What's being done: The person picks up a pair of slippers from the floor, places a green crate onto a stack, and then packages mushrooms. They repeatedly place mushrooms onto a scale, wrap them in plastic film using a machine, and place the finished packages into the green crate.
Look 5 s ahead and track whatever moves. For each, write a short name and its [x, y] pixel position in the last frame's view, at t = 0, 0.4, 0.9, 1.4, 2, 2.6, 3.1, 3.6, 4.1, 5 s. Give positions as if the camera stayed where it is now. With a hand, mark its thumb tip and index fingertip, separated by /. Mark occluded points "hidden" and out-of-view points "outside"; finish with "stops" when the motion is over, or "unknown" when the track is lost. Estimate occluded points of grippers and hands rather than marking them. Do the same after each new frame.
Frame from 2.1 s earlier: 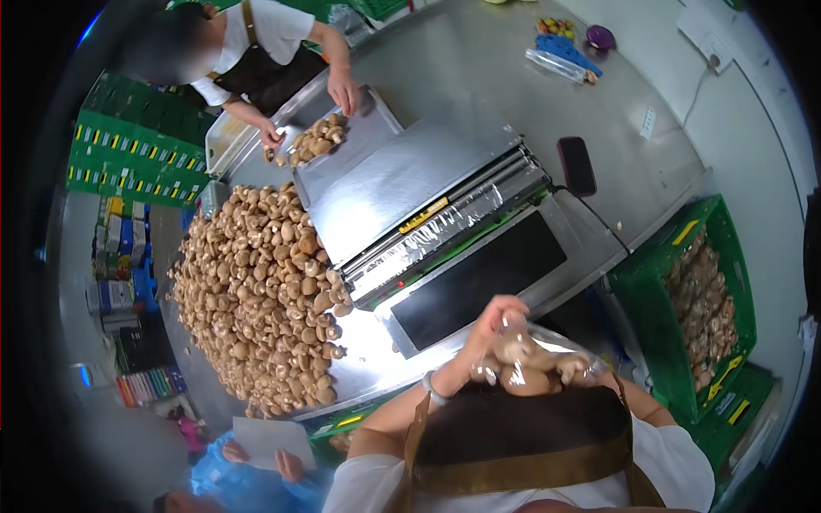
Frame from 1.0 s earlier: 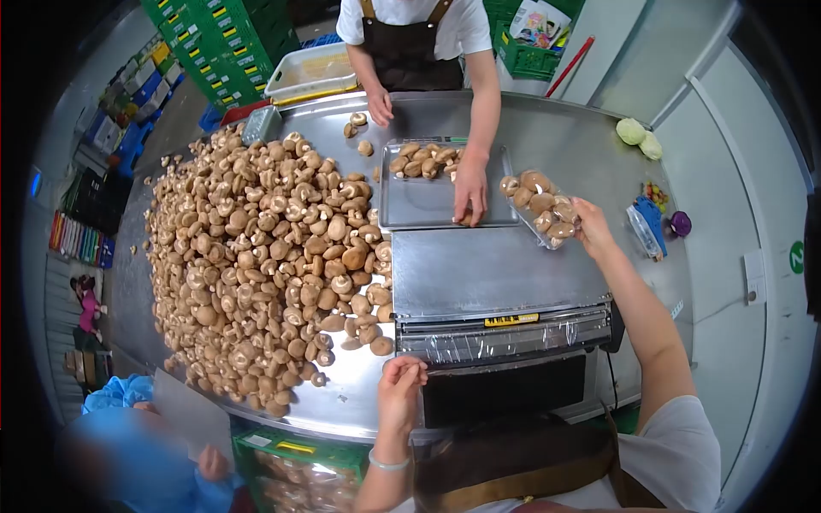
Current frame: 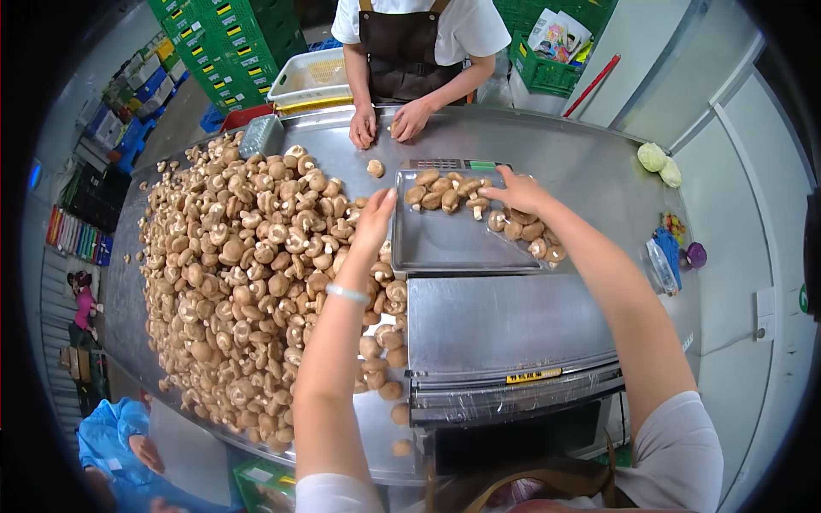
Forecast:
wrapped tray of mushrooms: [527, 233] [527, 233] [527, 233] [529, 229] [544, 240] outside outside stops
clear tray of mushrooms: [446, 194] [446, 186] [511, 312] [521, 337] stops
left hand: [391, 193]/[389, 193] [416, 176]/[408, 174] [487, 323]/[467, 297] [457, 365]/[444, 346] [484, 467]/[437, 434] outside outside outside outside outside
right hand: [482, 195]/[500, 170] [467, 194]/[476, 163] [544, 330]/[548, 284] [555, 245]/[572, 209] [570, 289]/[566, 236] outside outside outside outside outside

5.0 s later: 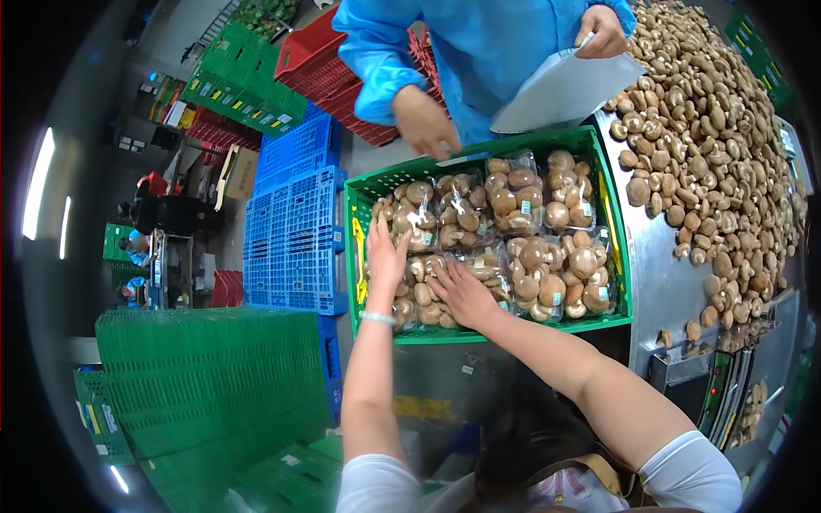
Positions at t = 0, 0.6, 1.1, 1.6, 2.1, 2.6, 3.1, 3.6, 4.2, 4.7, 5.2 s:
clear tray of mushrooms: [752, 410] [752, 410] [752, 410] [752, 420] [749, 423] [753, 431] [753, 431] [747, 434] [718, 481] [687, 461] [649, 476]
left hand: [410, 236]/[381, 216] [438, 238]/[422, 214] unknown
right hand: [443, 304]/[430, 275] [506, 343]/[507, 332] unknown

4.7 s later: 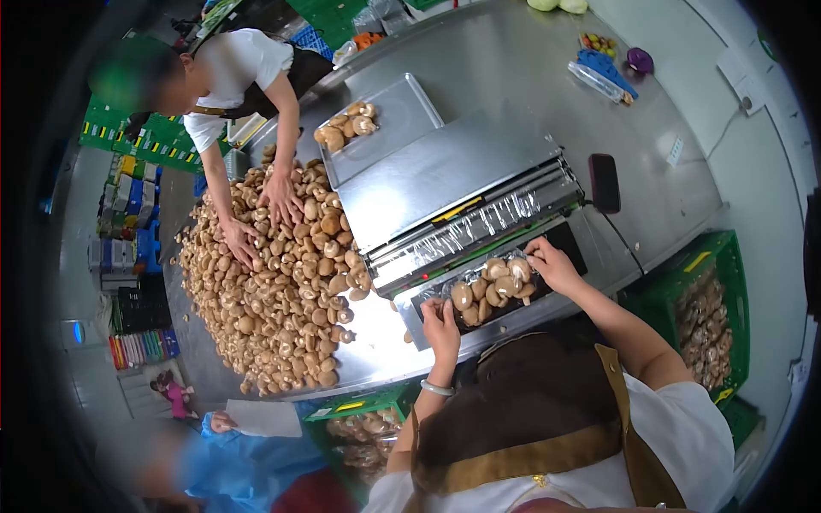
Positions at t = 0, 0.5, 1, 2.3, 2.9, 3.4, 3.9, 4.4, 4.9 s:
clear tray of mushrooms: [490, 290] [532, 303] [546, 397] outside outside hidden hidden hidden hidden
clear tray of mushrooms: [346, 127] [346, 127] [346, 127] [346, 127] [346, 127] [346, 127] [346, 127] [354, 124] [434, 169]
left hand: [444, 300]/[437, 304] [480, 290]/[485, 275] [537, 372]/[550, 346] outside [390, 512]/outside [362, 446]/[361, 444] [324, 159]/[299, 153] [346, 134]/[323, 123] [434, 197]/[387, 173]
right hand: [530, 257]/[533, 251] [581, 286]/[585, 283] [534, 368]/[525, 369] [412, 469]/[401, 464] [409, 469]/[401, 466] [433, 401]/[427, 393] [409, 132]/[407, 115] [371, 127]/[366, 97] [465, 179]/[453, 135]

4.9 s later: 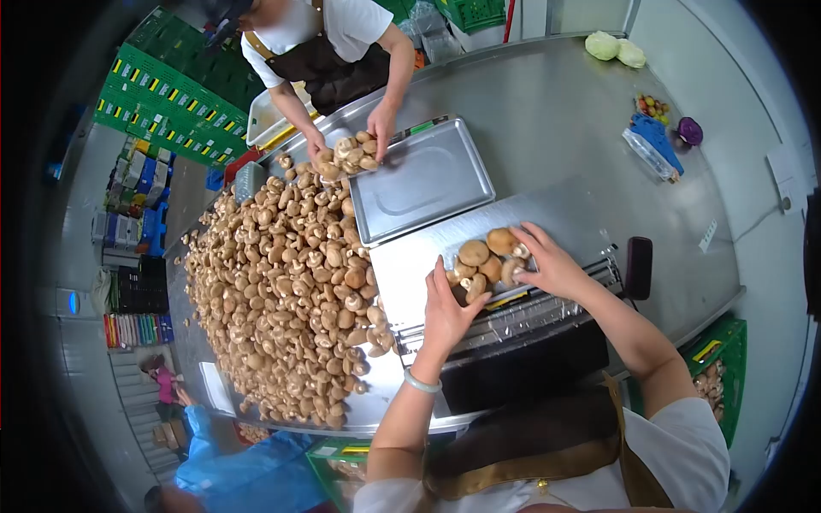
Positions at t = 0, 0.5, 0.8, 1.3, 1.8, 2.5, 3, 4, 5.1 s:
clear tray of mushrooms: [489, 262] [490, 266] [490, 266] [487, 269] [505, 333] [531, 386] [560, 396] [711, 418] hidden
left hand: [485, 295]/[437, 259] [437, 348]/[425, 353] [422, 342]/[422, 354] [445, 252]/[441, 248] [453, 311]/[458, 316] [474, 386]/[468, 386] [512, 373]/[519, 365] [640, 420]/[645, 414] [365, 218]/[339, 201]
right hand: [520, 279]/[516, 228] [578, 302]/[591, 296] [596, 294]/[599, 304] [511, 225]/[516, 223] [538, 278]/[547, 287] [573, 356]/[578, 351] [606, 376]/[609, 373] [710, 411]/[718, 391] [594, 251]/[599, 220]

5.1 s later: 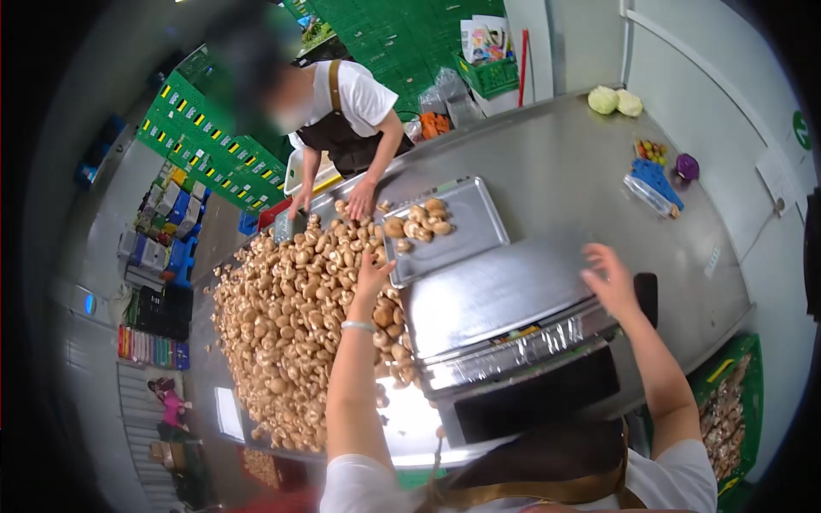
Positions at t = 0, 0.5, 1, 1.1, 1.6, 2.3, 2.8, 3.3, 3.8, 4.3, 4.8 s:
clear tray of mushrooms: [418, 224] [422, 222] [499, 295] [495, 297] [499, 296] [497, 297] [504, 304] [537, 398] [550, 407] [581, 415] [655, 479]
left hand: [395, 261]/[372, 247] [412, 245]/[389, 221] [487, 326]/[452, 299] [486, 328]/[451, 305] [459, 362]/[456, 370] [467, 293]/[458, 288] [475, 307]/[458, 298] [512, 400]/[497, 396] [491, 413]/[483, 413] [560, 396]/[564, 373] [652, 481]/[674, 459]
right hand: [589, 276]/[591, 249] [437, 228]/[440, 196] [526, 311]/[528, 267] [530, 311]/[534, 266] [575, 323]/[583, 326] [518, 260]/[524, 259] [520, 285]/[534, 277] [559, 384]/[576, 370] [605, 384]/[609, 376] [605, 410]/[601, 408] [665, 451]/[661, 441]

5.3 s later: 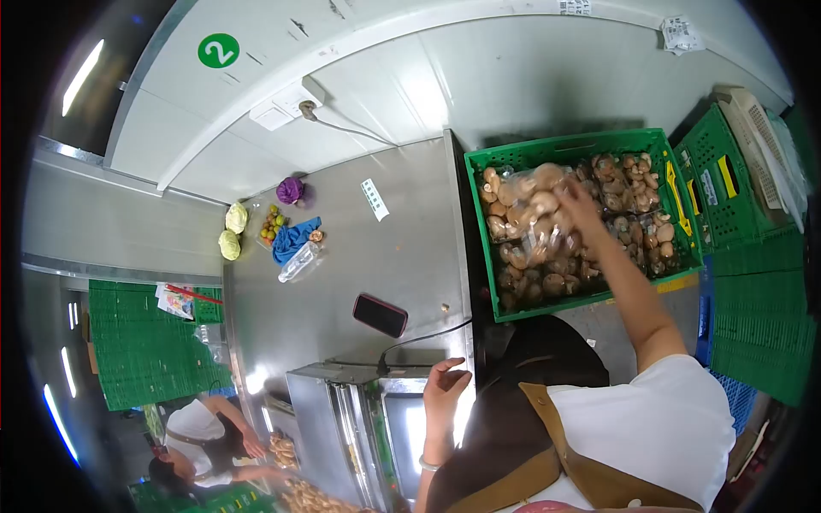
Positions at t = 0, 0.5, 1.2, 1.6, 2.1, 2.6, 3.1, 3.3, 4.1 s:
clear tray of mushrooms: [541, 212] [526, 198] hidden hidden hidden hidden hidden hidden hidden
clear tray of mushrooms: [283, 451] [283, 451] [283, 451] [278, 452] [320, 461] [322, 463] [322, 463] [324, 458] [377, 495]
left hand: [469, 377]/[460, 363] [457, 398]/[448, 387] [293, 470]/[281, 476] [289, 461]/[274, 463] [339, 473]/[318, 477] [370, 493]/[371, 498] [291, 509]/[296, 508] [311, 471]/[315, 470] [357, 509]/[371, 507]
right hand: [553, 192]/[551, 184] [536, 170]/[548, 158] [289, 453]/[279, 435] [285, 447]/[268, 429] [328, 455]/[306, 434] [352, 425]/[350, 417] [268, 440]/[271, 441] [298, 434]/[299, 428] [338, 477]/[351, 469]

